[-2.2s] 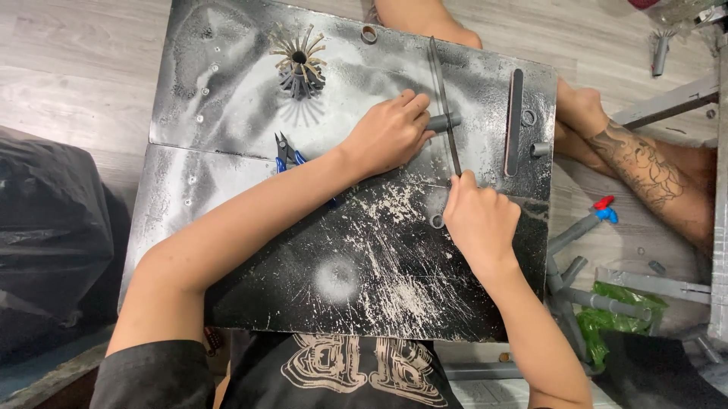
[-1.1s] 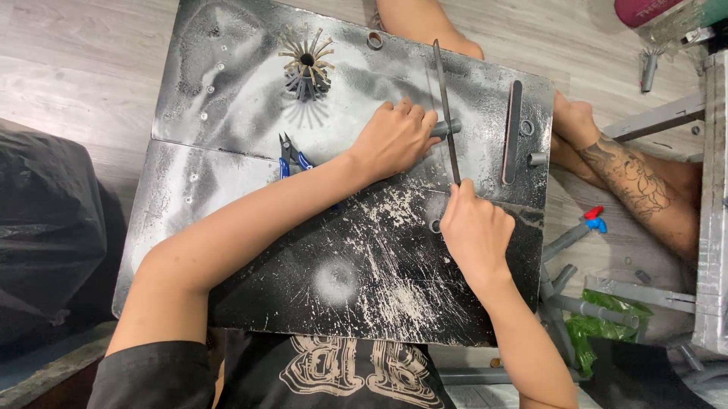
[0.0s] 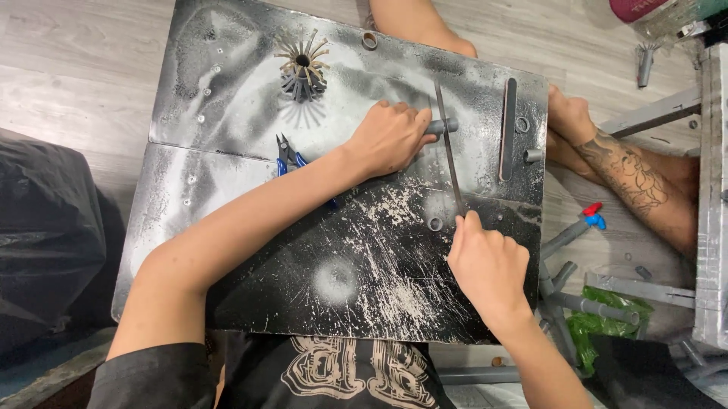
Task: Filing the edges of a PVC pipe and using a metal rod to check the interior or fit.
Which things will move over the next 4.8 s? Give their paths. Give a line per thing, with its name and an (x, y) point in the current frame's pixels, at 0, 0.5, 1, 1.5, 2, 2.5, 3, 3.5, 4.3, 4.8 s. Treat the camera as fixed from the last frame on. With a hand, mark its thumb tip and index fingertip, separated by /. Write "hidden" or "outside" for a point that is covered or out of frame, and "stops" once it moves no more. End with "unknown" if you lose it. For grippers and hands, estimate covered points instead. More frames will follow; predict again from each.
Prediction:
thin metal hacksaw blade: (449, 153) (443, 118) (444, 113) (444, 130) stops
right hand: (466, 220)/(473, 231) (454, 186)/(464, 201) (455, 178)/(460, 194) (460, 196)/(468, 210) (456, 197)/(465, 209) (456, 200)/(465, 211) (455, 200)/(465, 212) (453, 200)/(466, 209) (455, 201)/(465, 199) (456, 200)/(465, 201)

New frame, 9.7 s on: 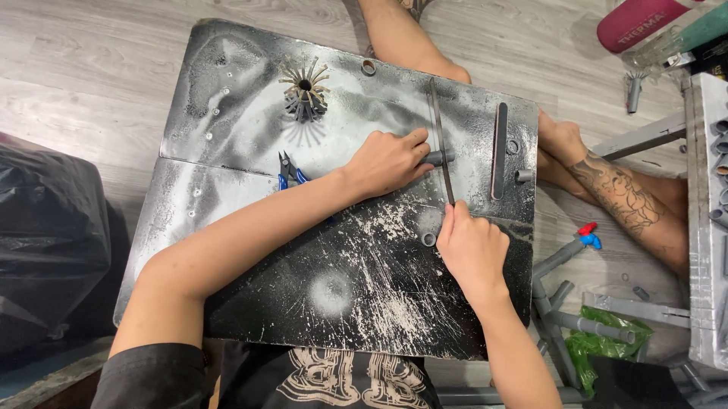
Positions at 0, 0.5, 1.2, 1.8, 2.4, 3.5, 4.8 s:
thin metal hacksaw blade: (442, 148) (443, 145) (443, 146) (443, 166) (440, 148) (446, 170) (443, 159)
right hand: (451, 208)/(458, 221) (450, 209)/(460, 222) (448, 206)/(458, 219) (461, 227)/(465, 237) (450, 205)/(463, 215) (464, 233)/(476, 231) (461, 214)/(472, 223)

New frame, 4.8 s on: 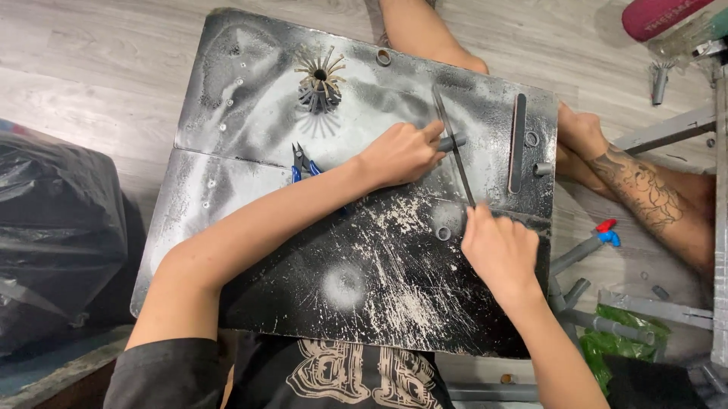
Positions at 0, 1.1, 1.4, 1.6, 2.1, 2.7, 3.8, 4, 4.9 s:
gray PVC pipe: (445, 144) (445, 141) (439, 134) (443, 138) (448, 142) (449, 151) (454, 157) (454, 153) (454, 151)
thin metal hacksaw blade: (456, 153) (456, 153) (452, 149) (454, 155) (459, 157) (458, 141) (466, 137) (460, 131) (462, 148)
left hand: (439, 151)/(426, 147) (440, 147)/(425, 141) (438, 142)/(421, 129) (435, 146)/(419, 135) (438, 149)/(420, 137) (440, 159)/(426, 147) stops
right hand: (473, 210)/(485, 220) (469, 217)/(484, 218) (474, 219)/(483, 218) (474, 227)/(482, 222) (471, 229)/(482, 224) (476, 207)/(480, 212) (473, 209)/(484, 213) (470, 203)/(481, 206) (481, 214)/(489, 210)

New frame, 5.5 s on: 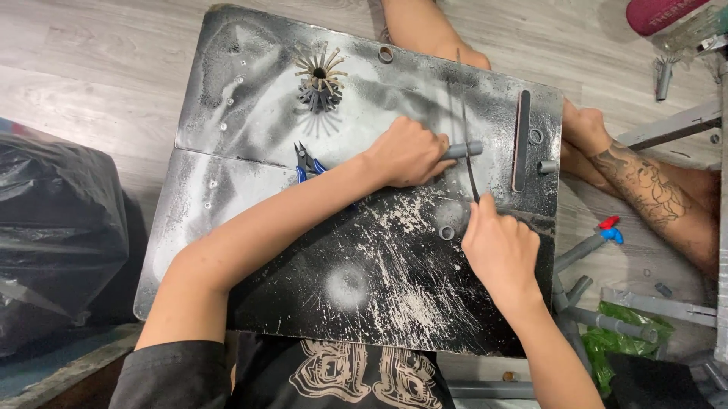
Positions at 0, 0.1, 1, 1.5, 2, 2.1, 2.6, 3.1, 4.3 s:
thin metal hacksaw blade: (465, 132) (467, 137) (464, 134) (462, 129) (463, 136) (465, 148) (465, 154) (467, 169) (466, 130)
left hand: (448, 160)/(433, 144) (448, 164)/(434, 147) (450, 165)/(432, 151) (449, 162)/(425, 156) (442, 159)/(429, 147) (444, 158)/(429, 148) (445, 162)/(431, 149) (454, 160)/(430, 154) (451, 169)/(429, 160)
right hand: (479, 206)/(486, 201) (480, 212)/(489, 206) (476, 208)/(486, 210) (475, 205)/(476, 216) (476, 210)/(481, 215) (476, 221)/(486, 219) (483, 221)/(491, 219) (486, 231)/(492, 228) (476, 208)/(481, 207)

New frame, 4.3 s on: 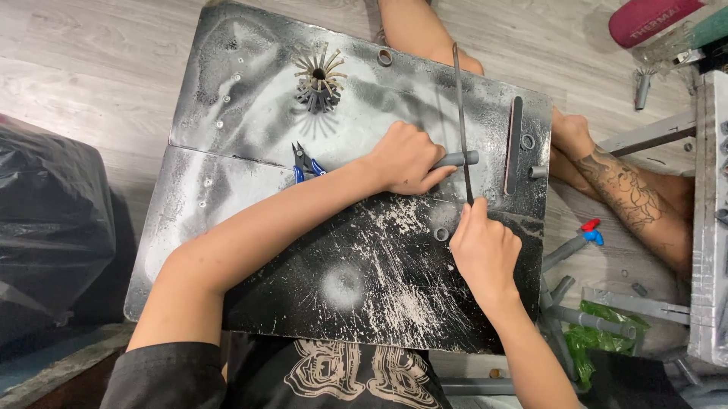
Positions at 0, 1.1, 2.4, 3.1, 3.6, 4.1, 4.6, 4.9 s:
thin metal hacksaw blade: (463, 131) (461, 151) (462, 155) (467, 183) (468, 192) (463, 171) (456, 154) (466, 192)
right hand: (472, 208)/(477, 207) (473, 215)/(481, 213) (475, 220)/(485, 216) (488, 259)/(494, 267) (488, 264)/(498, 257) (485, 236)/(490, 233) (473, 217)/(481, 213) (487, 266)/(499, 258)

